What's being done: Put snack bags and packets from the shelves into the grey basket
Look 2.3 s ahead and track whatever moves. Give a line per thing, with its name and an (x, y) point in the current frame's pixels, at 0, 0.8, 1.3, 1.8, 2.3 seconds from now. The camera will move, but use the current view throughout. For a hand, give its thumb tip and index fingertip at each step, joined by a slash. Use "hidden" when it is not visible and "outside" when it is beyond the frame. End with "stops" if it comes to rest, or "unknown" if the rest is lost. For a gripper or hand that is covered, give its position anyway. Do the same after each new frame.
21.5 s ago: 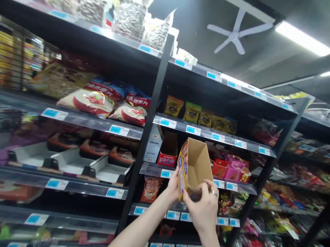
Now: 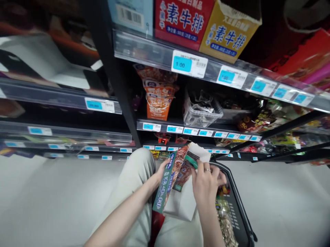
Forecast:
brown and green snack packet: (218, 177) (231, 177) (227, 198) (247, 195) (220, 183)
right hand: (196, 168)/(198, 162) (239, 190)/(241, 180) (227, 228)/(232, 227) (250, 205)/(249, 210) (224, 191)/(223, 192)

